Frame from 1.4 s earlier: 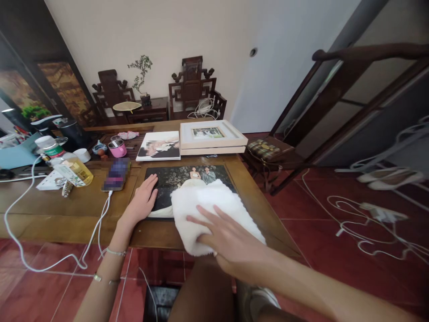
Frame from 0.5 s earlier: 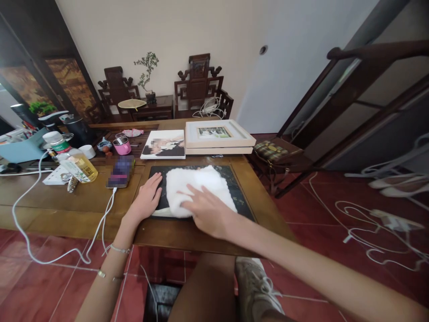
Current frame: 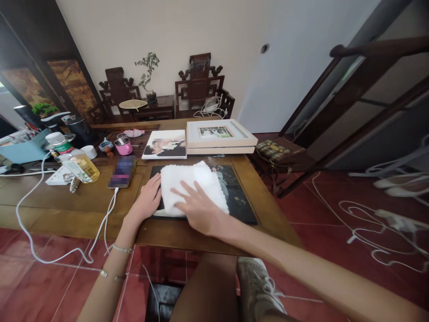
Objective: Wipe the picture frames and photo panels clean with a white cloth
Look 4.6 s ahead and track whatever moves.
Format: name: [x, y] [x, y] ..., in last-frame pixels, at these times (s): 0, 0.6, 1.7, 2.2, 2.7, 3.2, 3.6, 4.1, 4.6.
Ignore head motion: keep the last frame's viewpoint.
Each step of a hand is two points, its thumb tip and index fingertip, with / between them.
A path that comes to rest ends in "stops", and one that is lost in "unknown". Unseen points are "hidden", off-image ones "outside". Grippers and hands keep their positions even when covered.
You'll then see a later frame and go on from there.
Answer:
fluffy white cloth: [192, 187] [223, 173] [173, 166] [243, 195] [173, 185] [226, 159] [298, 125] [308, 147] [238, 185]
large wedding photo panel with white back and stand: [200, 191] [200, 191] [200, 191] [200, 191] [201, 195] [209, 184] [215, 175] [191, 197] [192, 189]
left hand: [162, 189]/[167, 177] [162, 185]/[165, 174] [166, 191]/[172, 184] [157, 184]/[154, 171] [104, 167]/[128, 158] [162, 193]/[159, 182] [160, 199]/[163, 194] [149, 191]/[152, 190] [159, 179]/[157, 181]
right hand: [190, 212]/[174, 208] [216, 188]/[202, 180] [171, 177]/[158, 174] [247, 221]/[226, 215] [161, 227]/[155, 210] unknown

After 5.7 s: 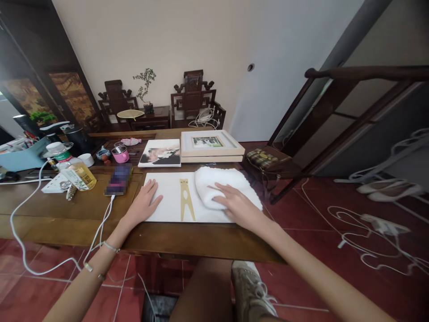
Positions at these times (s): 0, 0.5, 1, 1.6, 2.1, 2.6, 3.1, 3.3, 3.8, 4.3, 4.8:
fluffy white cloth: [225, 188] [221, 197] [211, 178] [222, 201] [225, 206] [212, 176] [226, 216] [218, 190] [224, 207] [214, 177] [227, 214]
left hand: [163, 198]/[162, 186] [157, 193]/[159, 183] stops
right hand: [232, 206]/[211, 202] [228, 218]/[206, 217] [215, 195]/[198, 192] [244, 224]/[218, 225] [235, 233]/[210, 231] [215, 194]/[201, 191] [238, 247]/[218, 245] [222, 212]/[205, 208] [230, 232]/[209, 227] [215, 192]/[201, 188] [230, 244]/[216, 242]

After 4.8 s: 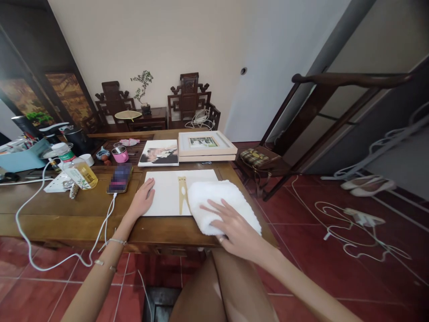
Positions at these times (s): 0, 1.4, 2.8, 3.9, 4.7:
fluffy white cloth: [221, 207] [208, 173] [194, 209] [177, 179] [173, 181]
right hand: [224, 233]/[211, 232] [201, 182]/[198, 183] [192, 231]/[184, 234] [175, 194]/[161, 190] [170, 196]/[157, 192]

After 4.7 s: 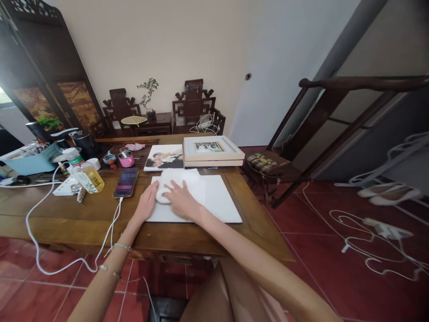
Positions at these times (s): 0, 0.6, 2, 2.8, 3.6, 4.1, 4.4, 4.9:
fluffy white cloth: [180, 186] [188, 183] [217, 182] [223, 194] [240, 224] [217, 183] [233, 221] [217, 175]
left hand: [157, 189]/[160, 183] [164, 196]/[166, 187] stops
right hand: [176, 201]/[163, 197] [186, 197]/[174, 194] [221, 196]/[209, 197] [232, 213]/[214, 212] [253, 251]/[227, 249] [217, 195]/[204, 192] [239, 246]/[216, 241] [214, 189]/[202, 183]

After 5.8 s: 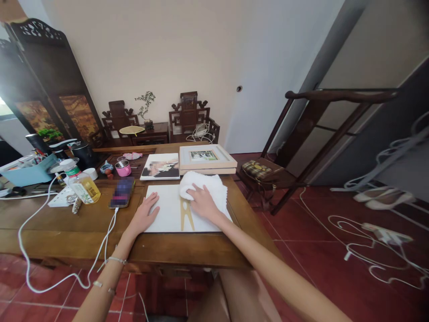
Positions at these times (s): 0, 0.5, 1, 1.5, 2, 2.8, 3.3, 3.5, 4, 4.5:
fluffy white cloth: [204, 191] [205, 226] [194, 198] [192, 203] [190, 227] [184, 225] [179, 196] [170, 211] [182, 194] [172, 185]
right hand: [198, 202]/[187, 195] [212, 252]/[191, 249] [189, 217]/[177, 211] [192, 223]/[177, 217] [185, 252]/[171, 247] [176, 250]/[164, 244] [171, 212]/[162, 206] [164, 232]/[153, 230] [179, 209]/[168, 205] [167, 192]/[160, 191]

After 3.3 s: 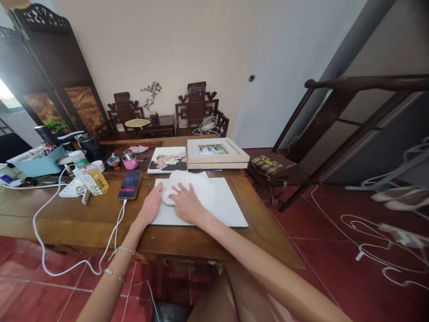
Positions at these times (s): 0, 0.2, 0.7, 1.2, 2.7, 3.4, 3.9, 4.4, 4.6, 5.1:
fluffy white cloth: [188, 190] [178, 205] [191, 188] [180, 179] [238, 222] [221, 187] [233, 210] [223, 197] [231, 213] [212, 190]
right hand: [179, 205]/[169, 199] [172, 225]/[161, 223] [187, 203]/[176, 199] [175, 186]/[167, 184] [253, 253]/[230, 249] [226, 203]/[212, 203] [246, 231]/[224, 228] [225, 217]/[208, 212] [233, 237]/[213, 231] [206, 208]/[193, 202]

